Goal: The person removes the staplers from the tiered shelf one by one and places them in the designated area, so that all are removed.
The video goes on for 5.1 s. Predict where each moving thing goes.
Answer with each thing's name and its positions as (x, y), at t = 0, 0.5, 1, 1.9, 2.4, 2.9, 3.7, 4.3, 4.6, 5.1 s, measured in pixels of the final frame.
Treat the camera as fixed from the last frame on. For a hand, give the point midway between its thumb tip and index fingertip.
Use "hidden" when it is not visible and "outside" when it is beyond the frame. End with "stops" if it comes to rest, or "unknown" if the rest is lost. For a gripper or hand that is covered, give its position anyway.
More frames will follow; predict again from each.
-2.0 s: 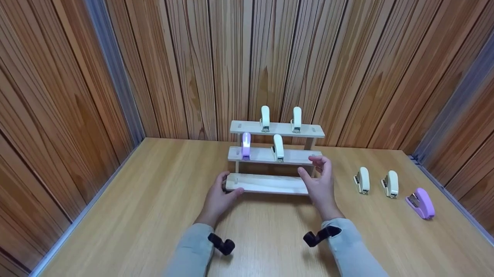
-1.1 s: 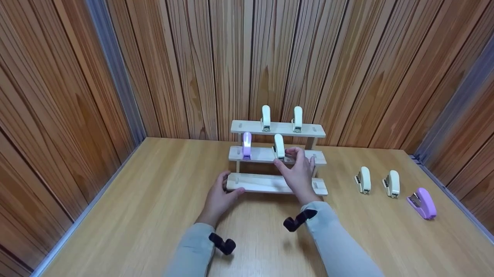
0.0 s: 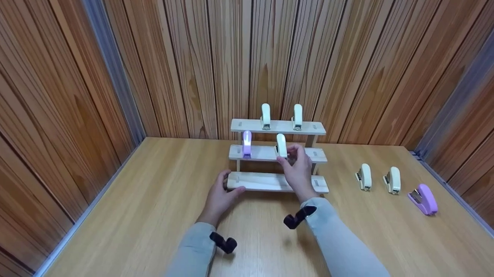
cream white stapler: (282, 146) (286, 152) (301, 159) (331, 166) (343, 168) (355, 172) (360, 176) (364, 179) (364, 180) (363, 183)
right hand: (287, 153) (293, 160) (309, 168) (338, 175) (350, 177) (363, 180) (367, 183) (371, 186) stops

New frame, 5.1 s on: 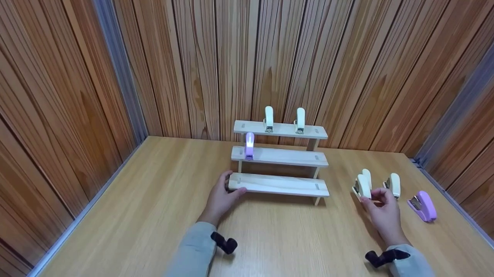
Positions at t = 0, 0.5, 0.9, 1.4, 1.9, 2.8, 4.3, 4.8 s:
cream white stapler: (363, 188) (362, 188) (368, 191) (382, 196) (387, 199) (389, 202) stops
right hand: (369, 194) (369, 194) (375, 196) (389, 202) (394, 206) (395, 210) (339, 165) (298, 159)

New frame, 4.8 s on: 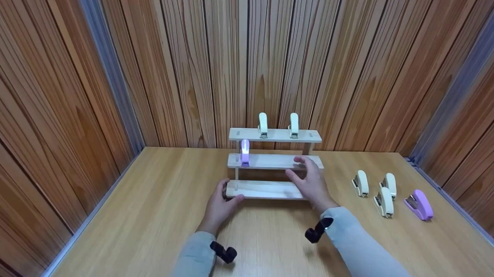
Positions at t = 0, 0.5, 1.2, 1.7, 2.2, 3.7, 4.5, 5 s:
purple stapler: (245, 152) (245, 152) (245, 152) (245, 152) (245, 152) (245, 152) (252, 154) (265, 157)
right hand: (294, 164) (280, 163) (264, 161) (258, 159) (254, 159) (250, 158) (258, 161) (271, 166)

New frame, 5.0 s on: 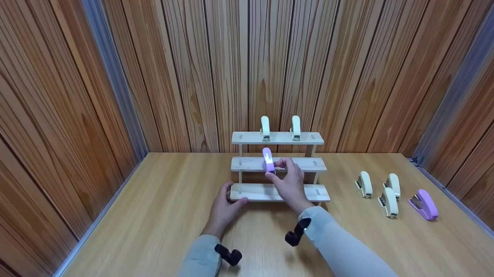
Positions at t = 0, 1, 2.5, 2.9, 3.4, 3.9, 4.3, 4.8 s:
purple stapler: (268, 160) (294, 164) (328, 168) (334, 168) (340, 172) (344, 179) (347, 183) (348, 187)
right hand: (274, 169) (301, 173) (336, 179) (341, 178) (348, 182) (352, 187) (354, 191) (356, 193)

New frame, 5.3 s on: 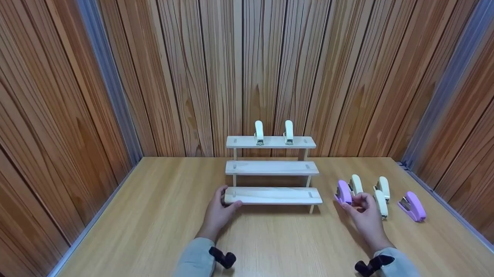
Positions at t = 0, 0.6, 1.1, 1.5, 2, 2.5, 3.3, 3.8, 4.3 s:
purple stapler: (343, 193) (349, 196) (348, 200) (347, 202) (345, 204) (345, 204) (345, 204) hidden hidden
right hand: (351, 199) (356, 202) (355, 206) (354, 208) (356, 202) (350, 181) (324, 154) (308, 152) (291, 153)

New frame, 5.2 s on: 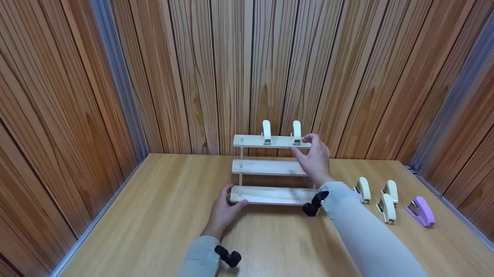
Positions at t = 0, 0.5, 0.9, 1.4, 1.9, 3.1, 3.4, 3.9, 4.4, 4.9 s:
cream white stapler: (296, 132) (296, 132) (296, 132) (296, 132) (296, 131) (294, 133) (292, 134) (297, 139) (301, 146) (307, 152)
right hand: (301, 144) (301, 141) (299, 140) (299, 138) (301, 136) (300, 141) (299, 143) (303, 148) (309, 156) (315, 164)

